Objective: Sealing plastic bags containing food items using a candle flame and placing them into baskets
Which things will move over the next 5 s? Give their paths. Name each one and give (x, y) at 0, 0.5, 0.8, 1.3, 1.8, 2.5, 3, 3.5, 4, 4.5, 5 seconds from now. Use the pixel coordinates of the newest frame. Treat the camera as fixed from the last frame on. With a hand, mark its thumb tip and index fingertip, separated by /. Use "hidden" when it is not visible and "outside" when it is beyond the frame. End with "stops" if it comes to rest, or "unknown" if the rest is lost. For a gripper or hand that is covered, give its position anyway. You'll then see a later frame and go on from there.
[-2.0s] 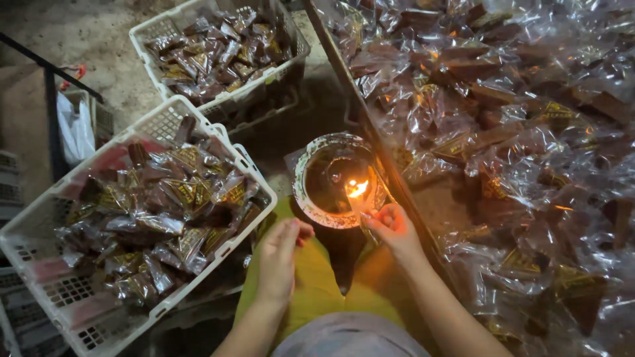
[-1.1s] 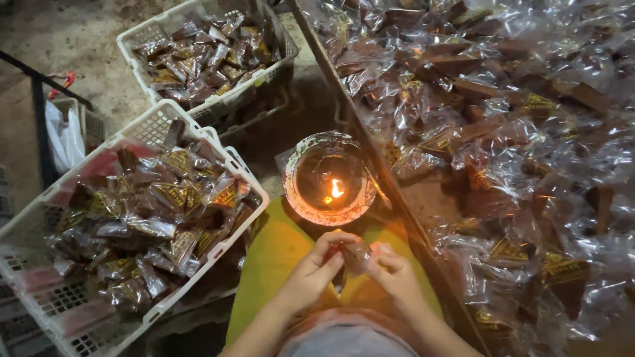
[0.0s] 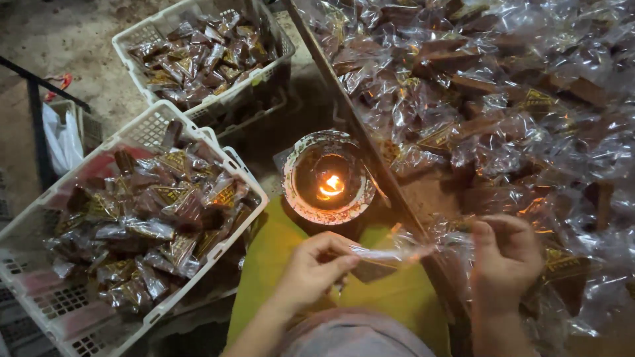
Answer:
brown triangular snack in clear bag: (377, 260) (354, 261) (351, 263) (365, 223) (354, 231) (211, 252) (176, 239) stops
brown triangular snack in clear bag: hidden hidden hidden hidden hidden (494, 200) (482, 209) (393, 283) (391, 272) (354, 269) (353, 229)
left hand: (358, 262)/(355, 262) (352, 252)/(351, 234) (363, 259)/(360, 259) (281, 211)/(285, 218) (347, 254)/(366, 263) (239, 222)/(289, 221) (356, 257)/(365, 242) (384, 273)/(378, 279) (391, 274)/(390, 251) (347, 237)/(347, 252) (350, 250)/(334, 229)
right hand: (465, 226)/(472, 226) (385, 253)/(385, 264) (359, 275)/(369, 259) (370, 221)/(376, 219) (360, 231)/(362, 213) (507, 217)/(524, 213) (474, 228)/(481, 220) (427, 244)/(438, 238) (400, 259)/(394, 270) (360, 283)/(349, 247) (353, 226)/(351, 211)

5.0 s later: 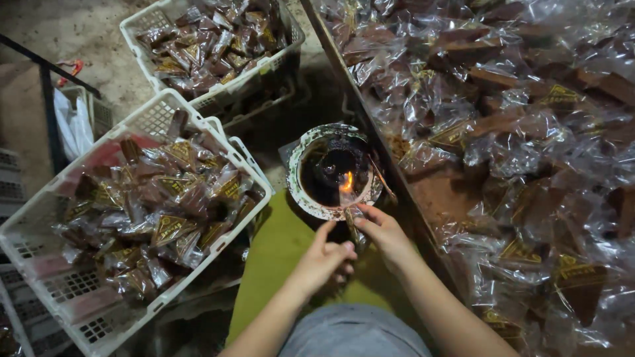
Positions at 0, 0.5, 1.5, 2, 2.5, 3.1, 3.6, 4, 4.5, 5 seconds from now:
brown triangular snack in clear bag: (354, 224) (361, 254) (197, 208) (197, 208) (197, 208) (197, 208) (197, 208) (197, 208) (197, 208) hidden
brown triangular snack in clear bag: hidden (477, 223) (396, 262) (365, 281) (381, 262) (350, 262) (357, 216) (347, 259) (153, 235) hidden
left hand: (350, 245)/(335, 223) (346, 254)/(356, 229) (396, 258)/(400, 255) (368, 249)/(370, 232) (383, 272)/(385, 235) (318, 222)/(322, 230) (361, 255)/(346, 230) (353, 270)/(349, 237) (175, 236)/(161, 225) (195, 204)/(196, 186)
right hand: (355, 221)/(353, 205) (371, 245)/(383, 244) (421, 226)/(425, 247) (391, 275)/(385, 281) (401, 251)/(401, 259) (368, 270)/(366, 243) (361, 223)/(365, 205) (353, 254)/(367, 255) (446, 219)/(448, 222) (432, 216)/(433, 216)

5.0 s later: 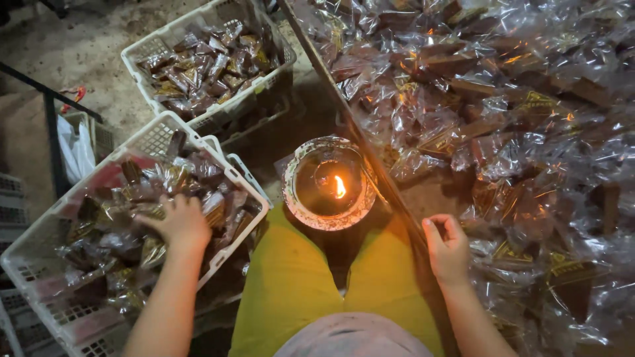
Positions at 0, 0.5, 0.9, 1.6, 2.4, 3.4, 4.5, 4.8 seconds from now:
brown triangular snack in clear bag: hidden hidden hidden (456, 181) (343, 268) (343, 230) hidden hidden
brown triangular snack in clear bag: (413, 166) (413, 166) (413, 166) (413, 166) (413, 166) (413, 166) (413, 170) (381, 225)
left hand: (197, 219)/(197, 202) (143, 272)/(119, 262) (116, 294)/(84, 300) (274, 235)/(272, 219) (323, 230)/(316, 248) (346, 252)/(337, 252) (280, 237)/(279, 224) (381, 258)/(392, 234)
right hand: (427, 222)/(428, 221) (428, 223)/(428, 227) (427, 223)/(427, 227) (484, 189)/(487, 192) (377, 260)/(377, 239) (351, 211)/(354, 217) (428, 181)/(428, 171) (409, 218)/(399, 219)

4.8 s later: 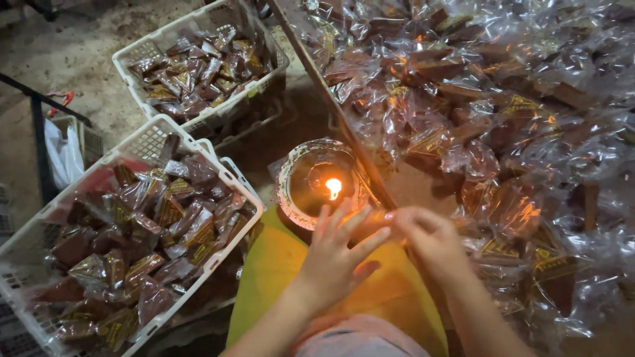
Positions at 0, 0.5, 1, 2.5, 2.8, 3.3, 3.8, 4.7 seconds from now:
brown triangular snack in clear bag: (373, 224) (386, 283) (347, 269) (335, 258) (342, 261) (179, 183) stops
brown triangular snack in clear bag: hidden hidden hidden hidden (517, 211) (521, 207) (402, 266) (346, 222)
left hand: (374, 256)/(384, 232) (379, 285)/(385, 277) (342, 235)/(339, 234) (352, 272)/(345, 234) (341, 275)/(334, 235) (237, 242)/(235, 229) (412, 273)/(405, 235) (329, 233)/(324, 220)
right hand: (400, 217)/(390, 218) (400, 228)/(405, 226) (375, 265)/(375, 276) (347, 255)/(345, 246) (382, 237)/(391, 236) (531, 218)/(537, 220) (419, 247)/(416, 238) (348, 218)/(350, 213)

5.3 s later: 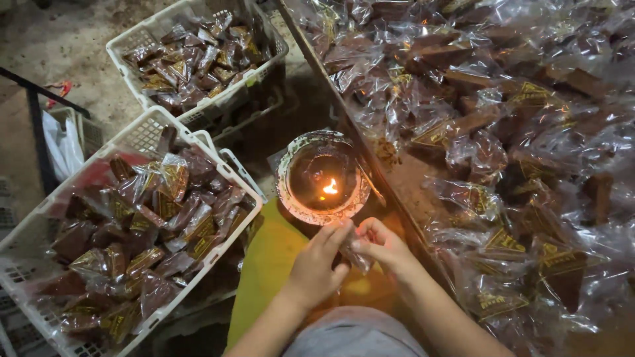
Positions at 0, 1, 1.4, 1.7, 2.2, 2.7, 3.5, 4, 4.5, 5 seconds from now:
brown triangular snack in clear bag: (355, 254) (178, 217) stops
brown triangular snack in clear bag: (470, 199) (447, 195) (385, 248) (347, 262) (379, 257) (330, 264) (340, 258) (327, 265) (346, 219) (353, 259)
left hand: (340, 263)/(346, 224) (306, 244)/(309, 229) (370, 259)/(364, 243) (346, 242)/(342, 233) (365, 274)/(368, 264) (313, 239)/(306, 236) (341, 266)/(338, 263) (322, 247)/(323, 252) (343, 262)/(348, 265) (337, 258)/(342, 243)
right hand: (355, 242)/(361, 236) (450, 206)/(455, 185) (391, 258)/(409, 228) (354, 300)/(352, 296) (367, 290)/(365, 273) (398, 251)/(393, 255) (360, 273)/(363, 254) (332, 245)/(331, 246) (342, 203)/(352, 219) (379, 245)/(365, 264)

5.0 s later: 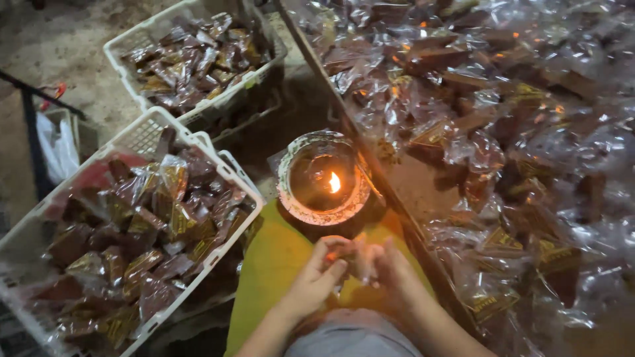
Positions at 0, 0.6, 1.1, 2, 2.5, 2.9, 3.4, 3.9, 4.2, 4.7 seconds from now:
brown triangular snack in clear bag: (458, 238) (458, 261) (410, 290) (352, 258) (339, 218) (335, 242) (343, 252) (194, 218) stops
brown triangular snack in clear bag: hidden hidden hidden hidden hidden hidden (539, 229) (545, 226) (397, 265) (389, 269)
left hand: (342, 259)/(346, 244) (377, 279)/(380, 243) (397, 274)/(386, 285) (364, 266)/(366, 261) (352, 236)/(352, 244) (336, 260)/(332, 230) (341, 263)/(341, 237) (217, 241)/(212, 229) (379, 281)/(376, 243) (377, 287)/(369, 282)
right hand: (382, 246)/(368, 265) (464, 278)/(461, 269) (466, 242)/(474, 239) (361, 260)/(362, 244) (337, 202)/(349, 218) (347, 232)/(352, 244) (366, 243)/(370, 251) (561, 243)/(567, 235) (431, 265)/(417, 263) (406, 274)/(412, 244)

